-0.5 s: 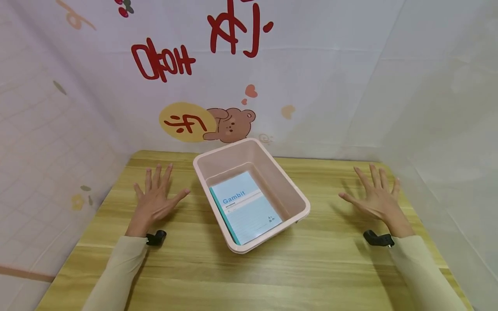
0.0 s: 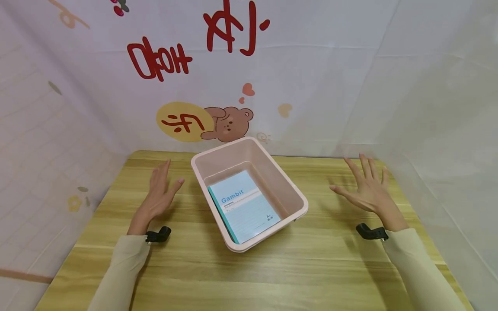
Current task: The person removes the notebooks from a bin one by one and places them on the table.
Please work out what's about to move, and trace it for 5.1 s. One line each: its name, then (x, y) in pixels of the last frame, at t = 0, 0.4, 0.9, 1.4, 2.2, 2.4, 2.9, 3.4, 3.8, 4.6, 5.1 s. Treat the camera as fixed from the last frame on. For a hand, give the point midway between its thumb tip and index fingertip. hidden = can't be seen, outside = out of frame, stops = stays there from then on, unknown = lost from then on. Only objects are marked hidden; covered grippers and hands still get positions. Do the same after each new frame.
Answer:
left hand: (173, 169) (175, 164) (182, 159) (193, 163) stops
right hand: (342, 173) (331, 168) unknown

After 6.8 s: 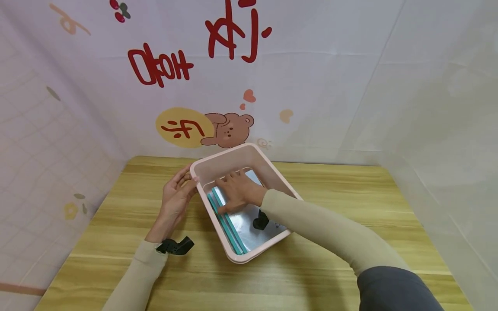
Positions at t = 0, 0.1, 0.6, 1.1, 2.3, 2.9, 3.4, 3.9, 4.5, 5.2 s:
light blue Gambit notebook: (247, 212) (247, 210) (245, 202) (243, 194) (261, 161) (296, 151) (319, 155) (320, 168) (320, 183) (318, 189)
right hand: (215, 196) (215, 195) (214, 188) (213, 175) (230, 126) (274, 120) (301, 127) (305, 141) (302, 158) (297, 169)

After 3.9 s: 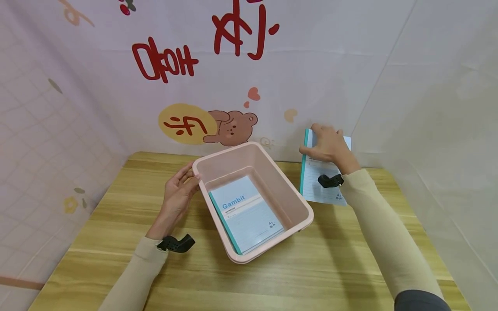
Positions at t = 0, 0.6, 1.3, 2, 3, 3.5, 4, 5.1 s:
light blue Gambit notebook: (325, 168) (324, 183) (322, 190) stops
right hand: (309, 141) (305, 158) (299, 169) (300, 164) (297, 147) (287, 138) (270, 140) (230, 165)

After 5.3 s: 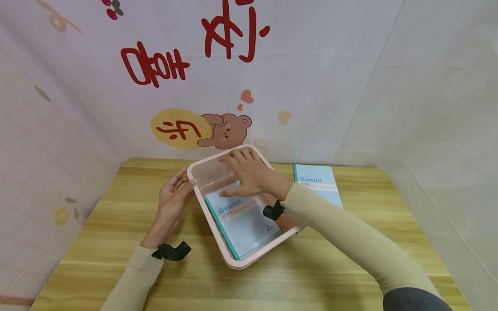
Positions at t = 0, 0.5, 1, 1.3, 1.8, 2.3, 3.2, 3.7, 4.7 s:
light blue Gambit notebook: (241, 217) (241, 217) (241, 217) (241, 217) (245, 218) (248, 216) (246, 207) (245, 196) (245, 181)
right hand: (220, 176) (215, 191) (212, 205) (214, 208) (217, 206) (216, 204) (214, 191) (214, 178) (215, 157)

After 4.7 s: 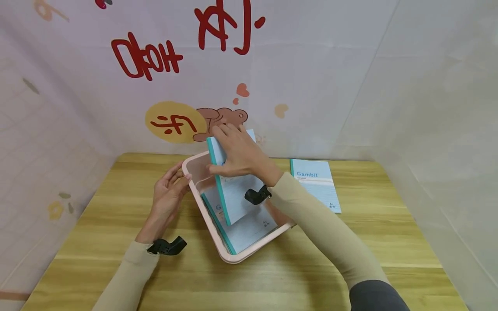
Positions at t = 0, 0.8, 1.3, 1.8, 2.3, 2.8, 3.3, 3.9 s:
light blue Gambit notebook: (240, 176) (248, 155) (265, 148) (294, 148) (321, 155) (344, 163) (360, 172) (364, 185)
right hand: (210, 152) (217, 124) (232, 118) (267, 121) (301, 128) (323, 137) (338, 146) (343, 158)

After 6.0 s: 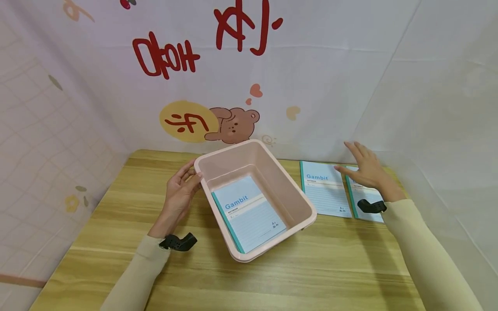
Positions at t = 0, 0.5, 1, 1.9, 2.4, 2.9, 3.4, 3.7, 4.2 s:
right hand: (343, 155) (335, 147) (322, 139) (276, 143) (254, 150) (236, 167) (225, 179) (221, 186) (219, 196)

